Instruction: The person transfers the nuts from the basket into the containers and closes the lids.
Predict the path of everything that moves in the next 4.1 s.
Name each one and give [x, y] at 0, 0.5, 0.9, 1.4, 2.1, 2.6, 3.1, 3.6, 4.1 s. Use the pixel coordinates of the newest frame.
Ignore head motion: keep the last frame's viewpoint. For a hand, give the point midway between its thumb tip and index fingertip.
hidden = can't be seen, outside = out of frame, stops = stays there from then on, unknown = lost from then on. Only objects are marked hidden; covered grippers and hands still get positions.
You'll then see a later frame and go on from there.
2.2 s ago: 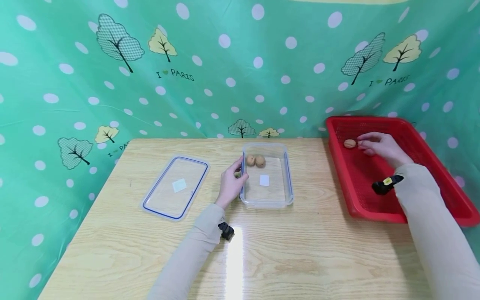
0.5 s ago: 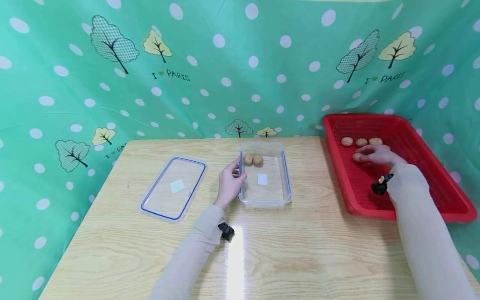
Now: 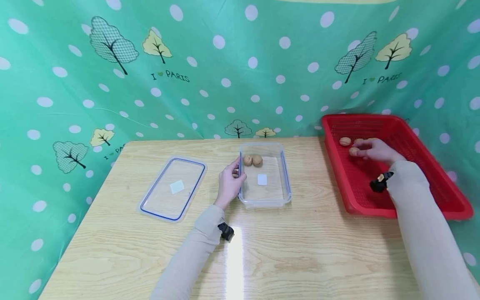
brown walnut: [354, 152] [354, 144] [351, 140] [338, 135] [317, 137] [301, 139] [292, 140] [278, 143] [269, 146]
right hand: [353, 150] [353, 142] [350, 138] [337, 135] [316, 134] [300, 137] [291, 138] [277, 141] [268, 144]

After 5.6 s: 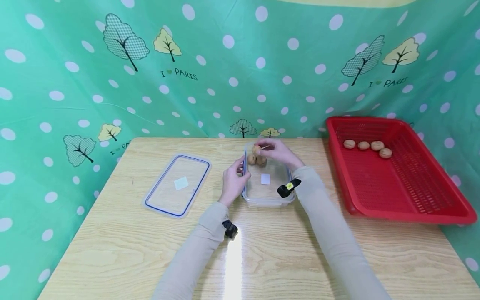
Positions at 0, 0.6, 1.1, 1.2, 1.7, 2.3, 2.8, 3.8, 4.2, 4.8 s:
brown walnut: [257, 150] [252, 159] [257, 168] [258, 172] stops
right hand: [254, 148] [249, 159] [250, 159] [250, 158] [256, 155] [266, 152] [281, 157] [326, 142] [339, 142] [349, 145]

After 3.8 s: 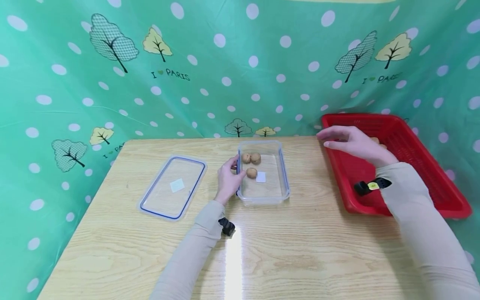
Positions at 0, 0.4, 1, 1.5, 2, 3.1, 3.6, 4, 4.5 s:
brown walnut: [344, 141] [344, 141] [344, 141] [344, 141] [344, 140] [340, 150] [341, 142] [342, 135] [341, 131]
right hand: [321, 140] [334, 140] [344, 142] [346, 142] [346, 140] [339, 150] [343, 141] [344, 134] [344, 129]

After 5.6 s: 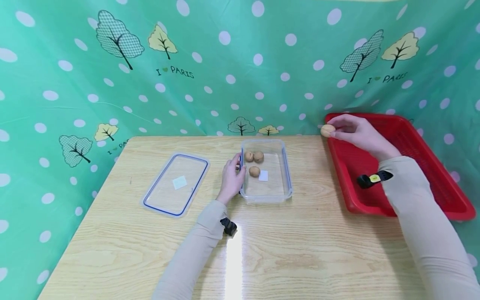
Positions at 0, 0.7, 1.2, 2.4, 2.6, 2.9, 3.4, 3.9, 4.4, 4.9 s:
brown walnut: [328, 131] [310, 134] [299, 140] [277, 158] [273, 160] [267, 163] [260, 166] stops
right hand: [329, 128] [311, 132] [299, 138] [276, 157] [271, 159] [266, 162] [259, 165] [257, 168] [256, 168] [258, 162]

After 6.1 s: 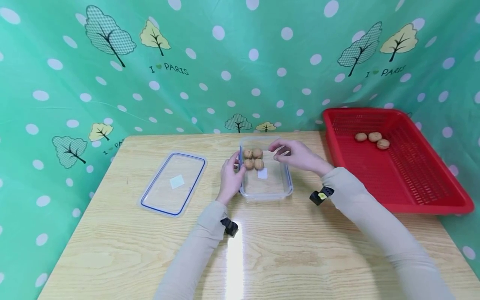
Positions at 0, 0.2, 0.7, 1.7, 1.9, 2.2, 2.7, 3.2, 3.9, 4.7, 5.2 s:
right hand: [270, 155] [274, 153] [288, 145] [324, 131] [332, 130] [338, 131] [345, 134] [352, 135] [362, 134] [377, 139] [378, 141]

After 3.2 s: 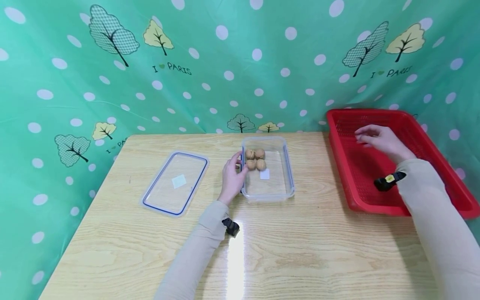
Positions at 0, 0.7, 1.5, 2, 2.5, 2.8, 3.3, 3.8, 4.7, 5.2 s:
brown walnut: hidden hidden [386, 146] [384, 146] [377, 150] [372, 153] [371, 148] [367, 146] [360, 138] [356, 137]
right hand: [356, 136] [367, 135] [381, 141] [383, 143] unknown

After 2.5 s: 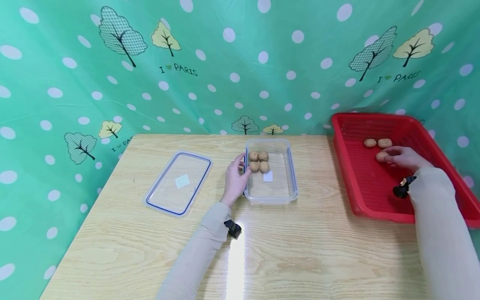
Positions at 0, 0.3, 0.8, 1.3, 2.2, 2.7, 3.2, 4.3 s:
brown walnut: [382, 155] [378, 157] [376, 153] [372, 150] [365, 143] [361, 141] [352, 139] [314, 136]

